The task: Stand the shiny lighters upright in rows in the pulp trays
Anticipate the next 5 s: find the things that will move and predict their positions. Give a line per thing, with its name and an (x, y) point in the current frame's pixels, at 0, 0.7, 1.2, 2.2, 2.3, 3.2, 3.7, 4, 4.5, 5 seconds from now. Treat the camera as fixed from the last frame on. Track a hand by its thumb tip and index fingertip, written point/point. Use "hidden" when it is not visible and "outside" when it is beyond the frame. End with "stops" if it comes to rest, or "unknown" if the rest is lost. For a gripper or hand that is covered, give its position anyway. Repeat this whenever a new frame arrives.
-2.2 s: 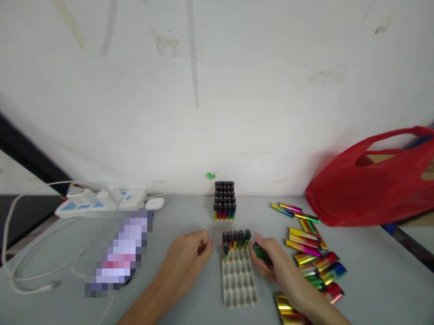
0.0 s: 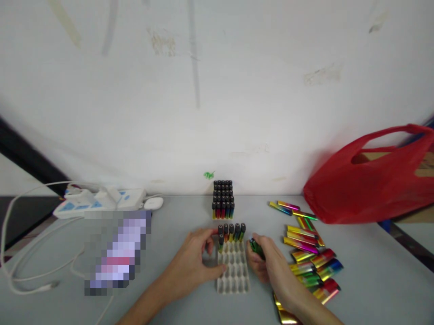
shiny green and gold lighter: (257, 249) (255, 249) (247, 249) (230, 247) (229, 247) (226, 244) stops
shiny blue and gold lighter: (280, 208) (280, 208) (280, 208) (280, 208) (280, 208) (280, 208) (280, 208) (272, 210) (256, 224) (255, 222)
left hand: (220, 267)/(220, 236) (220, 269)/(220, 236) (220, 268)/(220, 238) (221, 269)/(222, 239) (221, 269)/(222, 240) (221, 270)/(221, 242) (223, 269)/(220, 242) stops

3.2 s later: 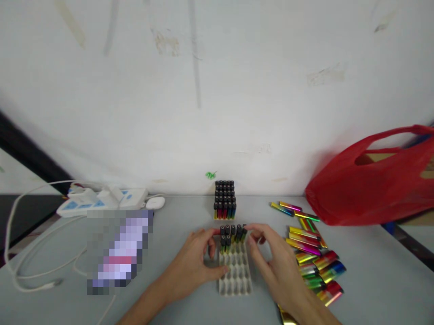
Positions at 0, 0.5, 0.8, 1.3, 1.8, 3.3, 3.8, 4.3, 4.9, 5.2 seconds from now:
shiny blue and gold lighter: (282, 209) (282, 209) (275, 211) (259, 224) (258, 223) (270, 242) (260, 251) stops
left hand: (223, 271)/(222, 242) (224, 270)/(222, 243) (224, 270)/(222, 242) (225, 270)/(222, 244) (224, 271)/(222, 246) (227, 269)/(222, 242) (226, 270)/(221, 246) (226, 271)/(222, 246) (226, 270)/(220, 251) (225, 270)/(221, 247)
right hand: (253, 239)/(246, 230) (273, 223)/(277, 209) (269, 225)/(271, 213) (268, 228)/(261, 227) (261, 225)/(260, 224) (260, 219)/(260, 250) (253, 234)/(258, 264) (253, 228)/(259, 261) (251, 231)/(259, 262) (253, 235)/(257, 262)

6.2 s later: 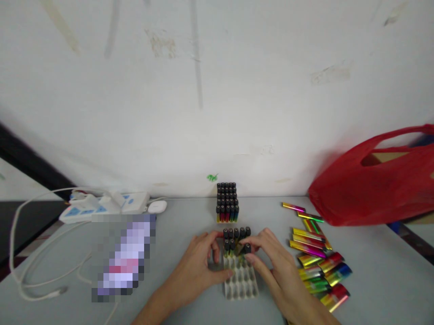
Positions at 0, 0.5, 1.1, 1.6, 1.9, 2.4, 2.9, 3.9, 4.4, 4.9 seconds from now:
shiny magenta and gold lighter: (294, 207) (294, 207) (294, 207) (287, 209) (274, 215) (259, 228) (261, 226) (281, 234) (275, 243) (271, 253)
shiny green and gold lighter: (310, 217) (310, 217) (310, 217) (310, 217) (294, 216) (288, 220) (286, 223) stops
right hand: (249, 253)/(242, 247) (246, 253)/(238, 244) (276, 220)/(277, 210) (280, 219)/(285, 207) (274, 226)/(270, 215) (268, 232)/(258, 228) (264, 225)/(261, 216) (274, 217)/(264, 224) (271, 220)/(265, 248) (263, 227)/(267, 264)

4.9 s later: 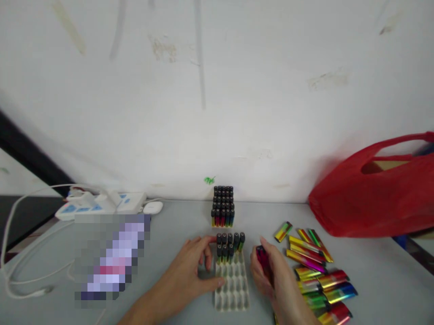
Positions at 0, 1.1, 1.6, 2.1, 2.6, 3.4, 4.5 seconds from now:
shiny magenta and gold lighter: (264, 261) (264, 257) (263, 257) (261, 258) (259, 260) (257, 260) (241, 251)
left hand: (221, 281)/(220, 247) (221, 280)/(220, 250) (221, 279)/(218, 255) (221, 279)/(220, 250) (221, 279)/(219, 254) (221, 280)/(221, 249) (222, 280)/(218, 258)

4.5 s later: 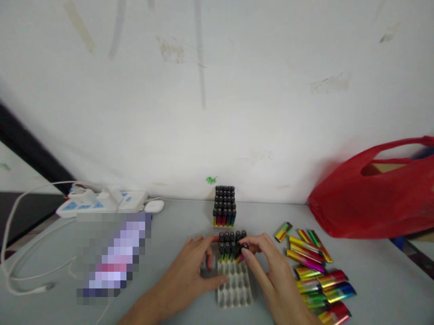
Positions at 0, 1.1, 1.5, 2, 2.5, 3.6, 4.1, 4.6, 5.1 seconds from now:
shiny green and gold lighter: (283, 232) (283, 232) (283, 232) (283, 232) (283, 232) (263, 239) (265, 238) (267, 247) (267, 245)
right hand: (245, 251)/(239, 247) (247, 249)/(239, 246) (245, 251)/(238, 247) (247, 251)/(240, 246) (274, 233)/(281, 221) (263, 239)/(262, 243) (260, 239)/(259, 239) (263, 226)/(258, 254) (262, 225)/(263, 255)

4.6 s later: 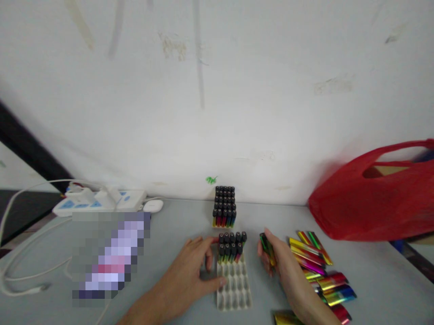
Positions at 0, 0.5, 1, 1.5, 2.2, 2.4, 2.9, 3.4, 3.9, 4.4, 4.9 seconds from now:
left hand: (223, 280)/(220, 258) (223, 280)/(222, 254) (222, 281)/(222, 252) (223, 280)/(222, 254) (224, 276)/(222, 246) stops
right hand: (264, 227)/(258, 256) (263, 227)/(263, 257) (260, 231)/(265, 262) (261, 231)/(265, 262) (259, 233)/(266, 263) (260, 233)/(265, 262) (259, 240)/(267, 265) (258, 240)/(266, 266) (257, 235)/(265, 267) (259, 234)/(268, 266) (257, 242)/(264, 268)

